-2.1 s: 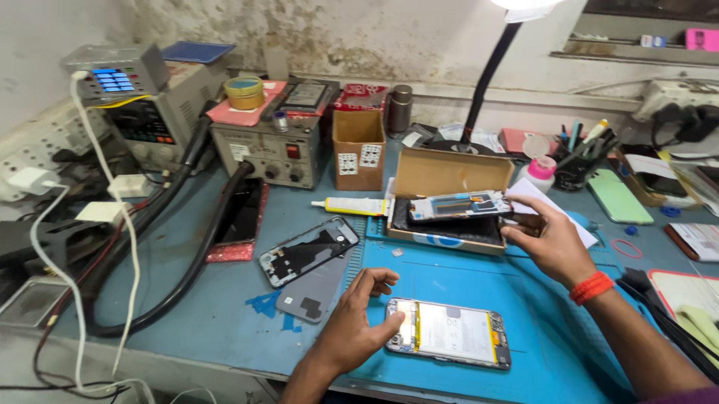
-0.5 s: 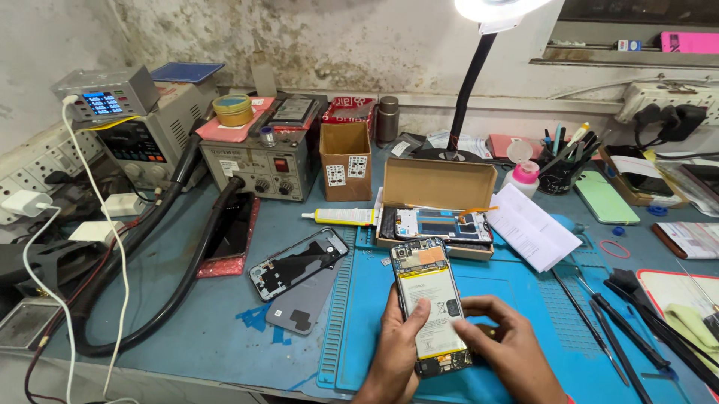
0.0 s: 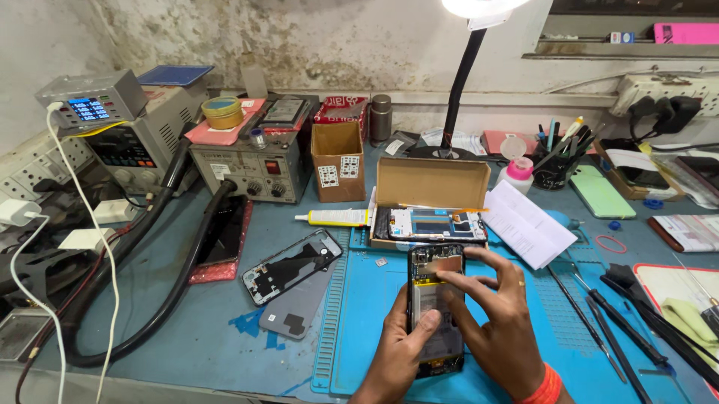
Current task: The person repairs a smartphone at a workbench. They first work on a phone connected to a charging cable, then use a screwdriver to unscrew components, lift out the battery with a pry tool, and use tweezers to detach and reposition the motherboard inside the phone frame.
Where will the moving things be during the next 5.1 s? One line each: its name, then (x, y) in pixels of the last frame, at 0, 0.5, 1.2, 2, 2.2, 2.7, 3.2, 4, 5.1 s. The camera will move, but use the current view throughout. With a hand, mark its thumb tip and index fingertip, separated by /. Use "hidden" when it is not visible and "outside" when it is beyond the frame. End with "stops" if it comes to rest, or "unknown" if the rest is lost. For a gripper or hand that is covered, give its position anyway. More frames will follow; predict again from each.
left hand: (436, 309)/(435, 280) (435, 311)/(434, 279) (438, 311)/(437, 281) (437, 314)/(434, 277) (436, 314)/(432, 278) (436, 317)/(433, 277) (434, 316)/(431, 277) (436, 309)/(434, 286) (432, 288)/(438, 277)
right hand: (447, 298)/(444, 273) (445, 297)/(437, 275) (436, 292)/(437, 278) (424, 298)/(423, 278) (421, 293)/(426, 280) (427, 303)/(421, 281) (429, 313)/(419, 286) (443, 310)/(437, 286) (456, 288)/(465, 279)

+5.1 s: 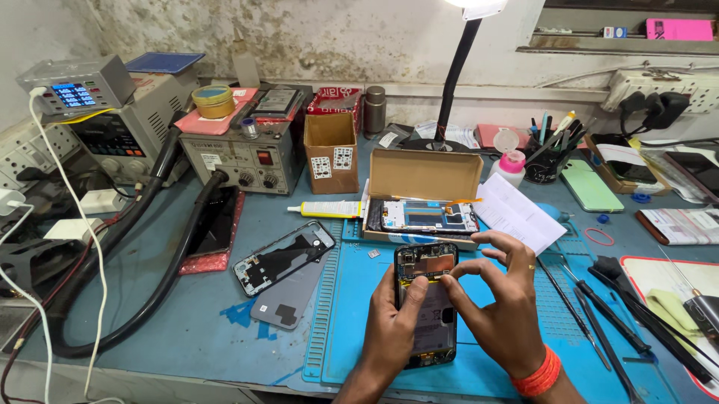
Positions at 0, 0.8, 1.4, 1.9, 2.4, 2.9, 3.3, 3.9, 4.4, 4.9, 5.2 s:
opened smartphone with exposed battery: (427, 304) (424, 306) (419, 304) (426, 302) (419, 330) (425, 336) stops
black precision screwdriver: (609, 313) (609, 313) (609, 313) (609, 313) (609, 313) (609, 313) (606, 306) (549, 287) (490, 277) (484, 279) (484, 277)
left hand: (423, 279)/(430, 269) (418, 279)/(424, 268) (403, 291)/(389, 266) (418, 283)/(409, 254) (434, 321)/(450, 281) (440, 346)/(452, 290) (442, 379)/(450, 300) (444, 319)/(443, 301) (438, 313)/(459, 302) stops
right hand: (447, 279)/(456, 271) (458, 273)/(459, 263) (421, 359)/(432, 274) (489, 333)/(500, 290) (658, 328)/(669, 317) (620, 313)/(632, 308) (608, 324)/(623, 319) (545, 283)/(553, 272) (482, 282)/(485, 270) (479, 283)/(479, 268) (476, 282)/(471, 270)

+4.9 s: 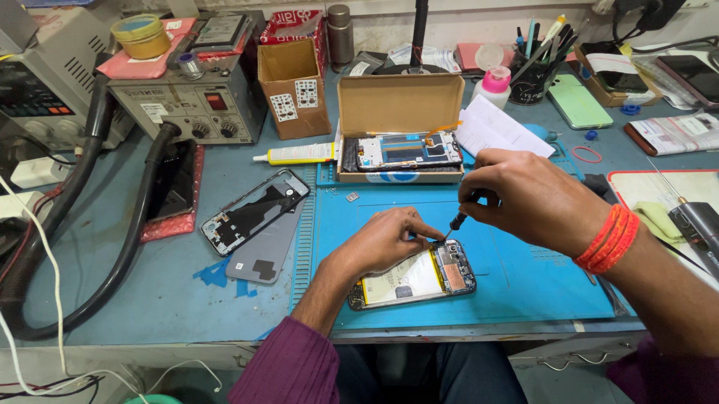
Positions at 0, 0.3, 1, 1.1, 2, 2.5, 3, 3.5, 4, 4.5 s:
left hand: (426, 250)/(445, 237) (422, 250)/(442, 238) (422, 245)/(435, 227) (422, 244)/(433, 227) (421, 247)/(435, 237) (418, 248)/(436, 238) (419, 246)/(436, 238) (420, 247)/(435, 238) (428, 222)/(425, 189) (435, 245)/(438, 238)
right hand: (464, 215)/(463, 200) (461, 215)/(455, 203) (455, 213)/(448, 203) (458, 210)/(466, 204) (454, 217)/(444, 193) (454, 214)/(459, 207) (463, 221)/(455, 210) (463, 219)/(455, 213) (476, 220)/(457, 212) (483, 218)/(467, 209)

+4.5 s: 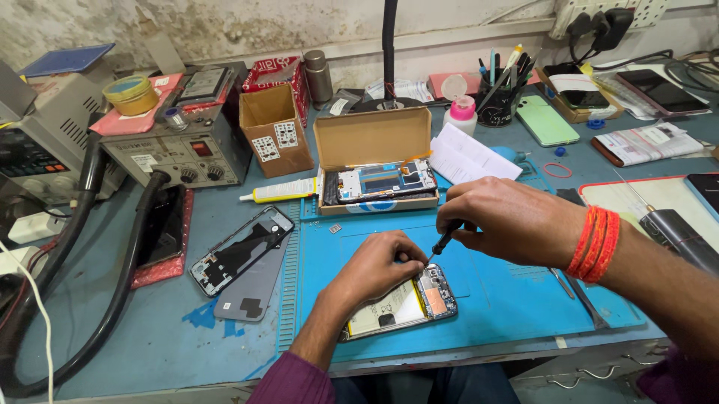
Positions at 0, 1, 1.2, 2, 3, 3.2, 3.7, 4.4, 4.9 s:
black precision screwdriver: (448, 232) (499, 239) (501, 239) (497, 245) (498, 244) (498, 244) (498, 244) (488, 252) (487, 253)
left hand: (421, 269)/(424, 262) (424, 274)/(416, 270) (423, 274)/(416, 270) (421, 276)/(418, 265) (403, 236)/(386, 237) (401, 242)/(388, 239) (380, 234)/(386, 223) (404, 340)/(410, 268) (398, 307)/(388, 264)
right hand: (460, 240)/(444, 232) (509, 249)/(503, 235) (511, 249)/(505, 236) (505, 254)/(500, 241) (505, 254)/(500, 241) (505, 255)/(500, 242) (504, 255)/(499, 242) (493, 260)/(497, 248) (495, 260)/(498, 248)

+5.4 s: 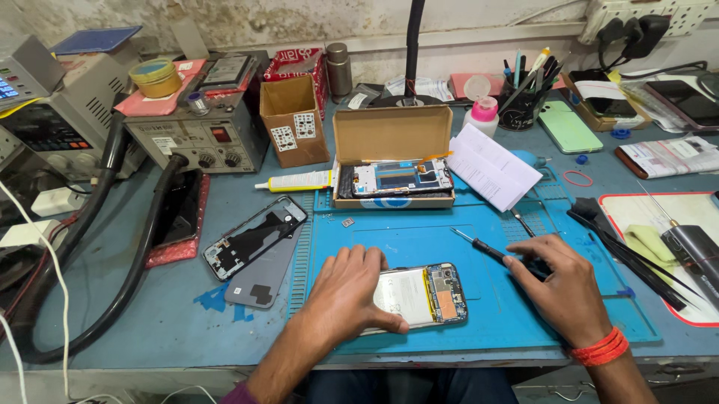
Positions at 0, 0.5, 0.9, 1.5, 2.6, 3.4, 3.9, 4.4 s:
opened smartphone with exposed battery: (404, 300) (416, 309) (407, 310) (407, 314) (407, 314) (420, 314) stops
left hand: (408, 334)/(382, 271) (409, 298)/(396, 279) (410, 309)/(400, 296) (411, 317)/(400, 305) (410, 314)/(401, 302) (411, 314)/(411, 302) (410, 316)/(413, 308) (412, 319)/(412, 299)
right hand: (509, 261)/(512, 246) (460, 296)/(462, 268) (428, 312)/(426, 295) (430, 316)/(431, 302) (427, 314)/(429, 302) (438, 315)/(439, 293) (437, 315)/(437, 297) (437, 313)/(439, 307)

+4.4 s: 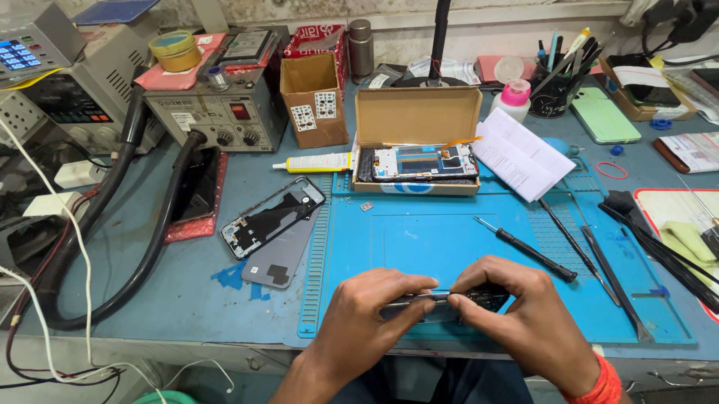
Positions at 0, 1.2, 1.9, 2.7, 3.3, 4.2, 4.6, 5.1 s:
opened smartphone with exposed battery: (438, 304) (446, 275) (462, 313) (458, 320) (459, 321) (457, 320) (461, 304) (469, 303)
left hand: (431, 307)/(431, 287) (439, 325)/(445, 304) (401, 359)/(400, 331) (397, 355)/(403, 329) (409, 351)/(419, 335) (419, 357)/(432, 340) (452, 379)/(444, 329) (488, 401)/(465, 327)
right hand: (455, 302)/(457, 297) (471, 304)/(465, 291) (513, 305)/(488, 305) (537, 288)/(492, 294) (520, 330)/(481, 292) (504, 346)/(481, 298) (486, 310)/(469, 294) (484, 309)/(463, 294)

